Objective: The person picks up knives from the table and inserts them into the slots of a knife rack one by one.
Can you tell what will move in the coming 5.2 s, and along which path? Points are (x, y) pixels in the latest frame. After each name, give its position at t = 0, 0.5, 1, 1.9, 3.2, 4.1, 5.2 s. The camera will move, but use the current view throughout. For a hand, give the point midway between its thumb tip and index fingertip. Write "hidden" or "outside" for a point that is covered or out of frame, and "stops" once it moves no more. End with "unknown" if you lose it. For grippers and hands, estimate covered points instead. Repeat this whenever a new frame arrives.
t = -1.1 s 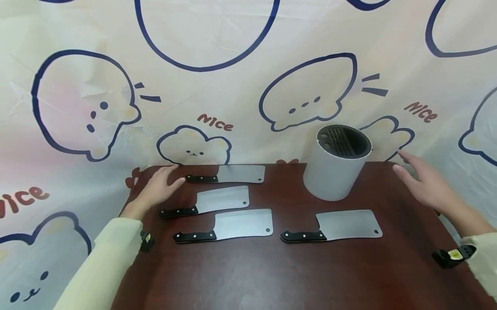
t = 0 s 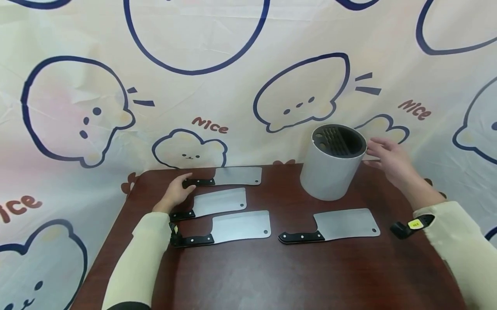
steel cleaver with black handle: (224, 177) (223, 177) (224, 178) (222, 173) (223, 157) (212, 159) (229, 162)
left hand: (188, 180) (188, 183) (188, 186) (187, 176) (184, 135) (191, 121) (218, 118)

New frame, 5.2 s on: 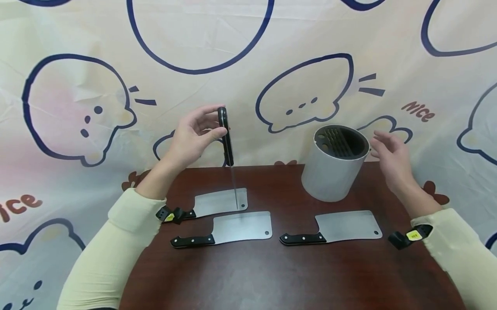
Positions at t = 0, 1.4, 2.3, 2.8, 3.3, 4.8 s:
steel cleaver with black handle: (231, 163) (264, 164) (280, 164) (282, 163) (281, 164) (298, 142)
left hand: (220, 118) (262, 121) (281, 120) (284, 121) (283, 120) (189, 168)
right hand: (369, 134) (301, 137) (281, 144) (279, 147) (279, 147) (299, 121)

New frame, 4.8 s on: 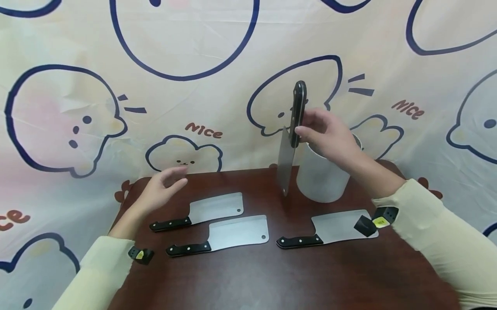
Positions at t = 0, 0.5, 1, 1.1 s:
steel cleaver with black handle: (290, 145) (301, 128) (317, 112) (319, 109)
left hand: (182, 175) (164, 199) (163, 214) (163, 215)
right hand: (290, 124) (307, 102) (325, 85) (328, 81)

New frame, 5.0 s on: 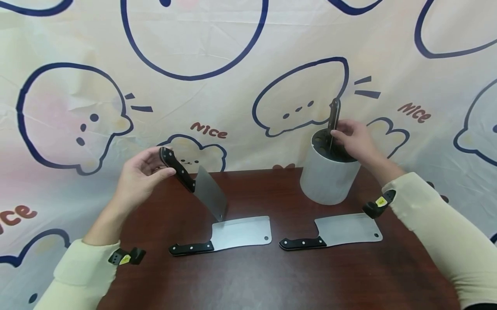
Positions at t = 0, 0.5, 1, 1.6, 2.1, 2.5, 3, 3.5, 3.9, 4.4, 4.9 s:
steel cleaver with black handle: (199, 186) (201, 182) (207, 176) (236, 170) (258, 165) (273, 164) (284, 164) (286, 163) (291, 159) (300, 150) (313, 138)
left hand: (168, 160) (173, 152) (188, 141) (230, 131) (253, 124) (271, 123) (284, 122) (283, 119) (262, 127) (227, 147) (202, 188)
right hand: (326, 127) (326, 129) (333, 123) (319, 130) (299, 132) (287, 136) (280, 145) (283, 144) (289, 141) (301, 128) (315, 113)

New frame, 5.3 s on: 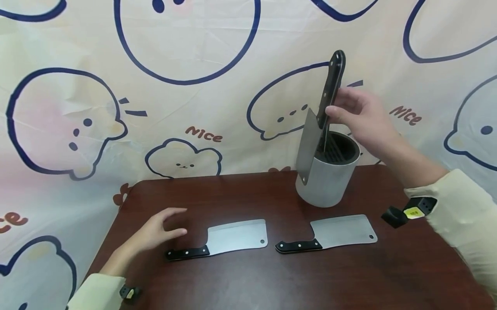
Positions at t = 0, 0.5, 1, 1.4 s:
steel cleaver with black handle: (317, 127) (330, 113) (346, 104) (359, 97)
left hand: (181, 220) (178, 237) (179, 247) (180, 246)
right hand: (320, 101) (335, 88) (354, 77) (370, 68)

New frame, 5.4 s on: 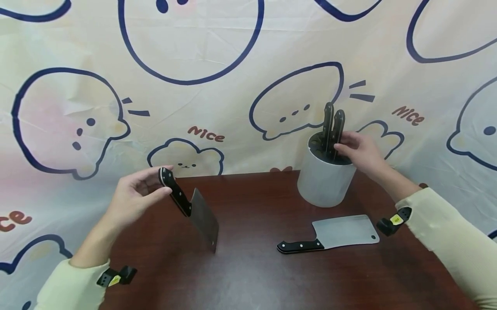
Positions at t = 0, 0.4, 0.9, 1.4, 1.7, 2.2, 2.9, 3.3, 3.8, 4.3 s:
steel cleaver with black handle: (195, 210) (196, 204) (202, 197) (218, 194) (229, 190) (247, 184) (269, 179) (277, 178) (278, 177) (281, 174)
left hand: (167, 179) (171, 171) (183, 163) (206, 156) (218, 152) (239, 146) (265, 139) (272, 138) (276, 136) (271, 132)
right hand: (329, 140) (332, 139) (348, 136) (344, 138) (327, 142) (301, 148) (278, 157) (274, 160) (274, 161) (277, 158)

